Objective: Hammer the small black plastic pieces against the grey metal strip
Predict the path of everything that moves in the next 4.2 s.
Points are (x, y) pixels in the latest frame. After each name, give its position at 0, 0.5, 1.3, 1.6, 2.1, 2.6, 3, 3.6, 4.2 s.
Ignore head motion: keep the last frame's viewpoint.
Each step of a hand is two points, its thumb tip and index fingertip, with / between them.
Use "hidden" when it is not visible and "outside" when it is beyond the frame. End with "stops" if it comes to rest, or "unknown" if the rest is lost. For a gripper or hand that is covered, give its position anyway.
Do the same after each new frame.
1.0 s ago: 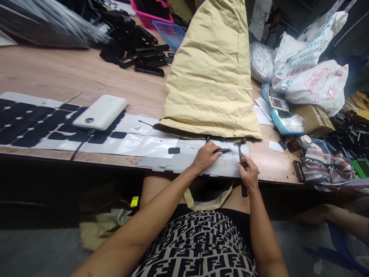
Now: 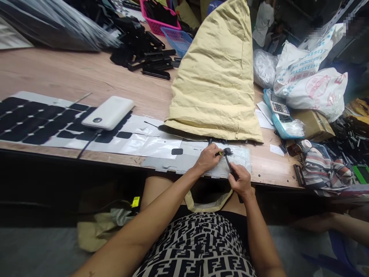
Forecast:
small hammer with black handle: (232, 171) (241, 165) (242, 165) (242, 166) (242, 166) (242, 165) (241, 169) (235, 170) (243, 163)
small black plastic piece: (210, 142) (210, 142) (210, 142) (211, 140) (222, 155) stops
left hand: (221, 154)/(224, 152) (223, 155)/(224, 153) (218, 172)/(215, 169) (215, 140)/(210, 140) (221, 156)/(220, 155) (225, 156)/(224, 154) stops
right hand: (232, 173)/(230, 162) (240, 165)/(240, 155) (240, 164)/(240, 155) (240, 165)/(240, 155) (240, 165)/(240, 156) (241, 166)/(241, 156) (240, 171)/(239, 159) (234, 173)/(231, 162) (240, 162)/(240, 152)

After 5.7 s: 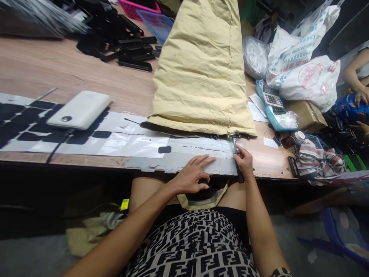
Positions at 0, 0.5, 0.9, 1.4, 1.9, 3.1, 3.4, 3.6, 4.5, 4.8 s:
small hammer with black handle: (236, 155) (237, 156) (237, 155) (236, 155) (237, 155) (236, 165) (235, 164) (234, 164) (237, 161) (237, 161)
small black plastic piece: hidden (207, 135) (205, 136) (211, 141) (219, 144) (221, 146) (220, 145) (221, 146) (222, 151) (215, 182)
left hand: (208, 187)/(207, 184) (210, 138)/(207, 137) (206, 140)/(205, 137) (209, 147)/(209, 144) (214, 149)/(214, 147) (219, 148)/(219, 145) (219, 148)/(220, 145) (219, 148)/(220, 145) (218, 151)/(219, 150) (211, 180)/(213, 178)
right hand: (234, 155)/(235, 145) (235, 154)/(235, 145) (234, 155)/(235, 145) (234, 154)/(236, 145) (235, 154)/(236, 144) (234, 164)/(234, 152) (233, 164)/(232, 151) (232, 164)/(231, 152) (235, 159)/(237, 149) (235, 160)/(236, 150)

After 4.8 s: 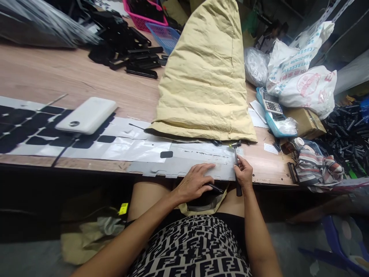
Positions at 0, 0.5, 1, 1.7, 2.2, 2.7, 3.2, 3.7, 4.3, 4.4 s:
small black plastic piece: hidden hidden (215, 142) (214, 147) (217, 150) stops
left hand: (211, 185)/(213, 183) (214, 168)/(215, 162) (220, 144)/(212, 146) (210, 151)/(209, 147) (214, 152)/(214, 152) (212, 151)/(213, 154) (216, 152)/(216, 149) stops

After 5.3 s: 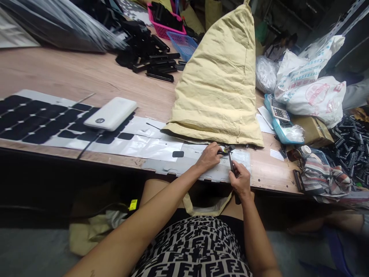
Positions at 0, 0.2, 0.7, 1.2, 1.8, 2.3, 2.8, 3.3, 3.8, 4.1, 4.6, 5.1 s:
small hammer with black handle: (233, 171) (241, 170) (240, 169) (241, 169) (241, 169) (240, 170) (240, 170) (240, 170) (240, 169) (240, 169) (238, 172) (235, 173)
small black plastic piece: (223, 152) (225, 150) (224, 149) (224, 190) hidden hidden hidden hidden hidden hidden hidden hidden
left hand: (220, 154)/(221, 153) (221, 152)/(221, 154) (220, 147)/(220, 157) (221, 186)/(216, 195) (225, 159)/(226, 156) (223, 152)/(222, 149) (222, 154)/(223, 156) (225, 154)/(225, 156) (224, 154)/(224, 158) (225, 155)/(227, 155) stops
right hand: (232, 171)/(231, 160) (239, 168)/(240, 158) (239, 167)/(241, 159) (239, 167)/(241, 159) (239, 168)/(240, 159) (239, 168)/(240, 159) (239, 168)/(240, 159) (239, 168)/(240, 159) (239, 168)/(240, 159) (239, 169)/(240, 159) (238, 171)/(237, 160) (234, 173)/(232, 161)

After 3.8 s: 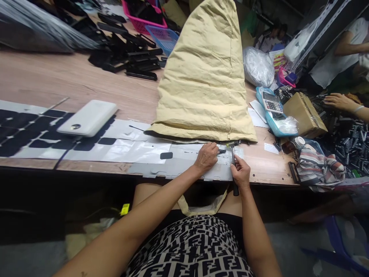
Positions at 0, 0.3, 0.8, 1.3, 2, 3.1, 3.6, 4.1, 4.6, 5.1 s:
small hammer with black handle: (234, 165) (234, 165) (231, 168) (228, 169) (233, 167) stops
small black plastic piece: hidden hidden hidden hidden hidden hidden hidden (218, 138) (215, 149) (215, 149)
left hand: (217, 151)/(218, 155) (218, 151)/(220, 152) (215, 152)/(218, 151) (215, 152)/(219, 150) (216, 152)/(220, 139) (204, 194)/(207, 194) (217, 162)/(217, 162) (224, 141)/(218, 136) (210, 154)/(213, 150) (215, 151)/(216, 148)
right hand: (233, 165)/(234, 155) (233, 165)/(234, 155) (231, 168)/(230, 156) (227, 169)/(224, 158) (232, 164)/(233, 155) stops

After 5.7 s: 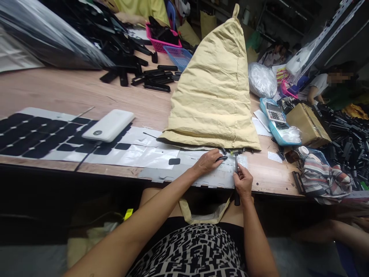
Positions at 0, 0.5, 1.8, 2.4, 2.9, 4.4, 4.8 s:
small black plastic piece: (221, 158) (220, 157) (221, 157) (212, 198) hidden hidden hidden
left hand: (221, 160)/(223, 159) (221, 159)/(222, 158) (220, 159)/(222, 157) (211, 199)/(213, 195) (226, 154)/(221, 156) (220, 160)/(219, 158) (220, 160)/(219, 158)

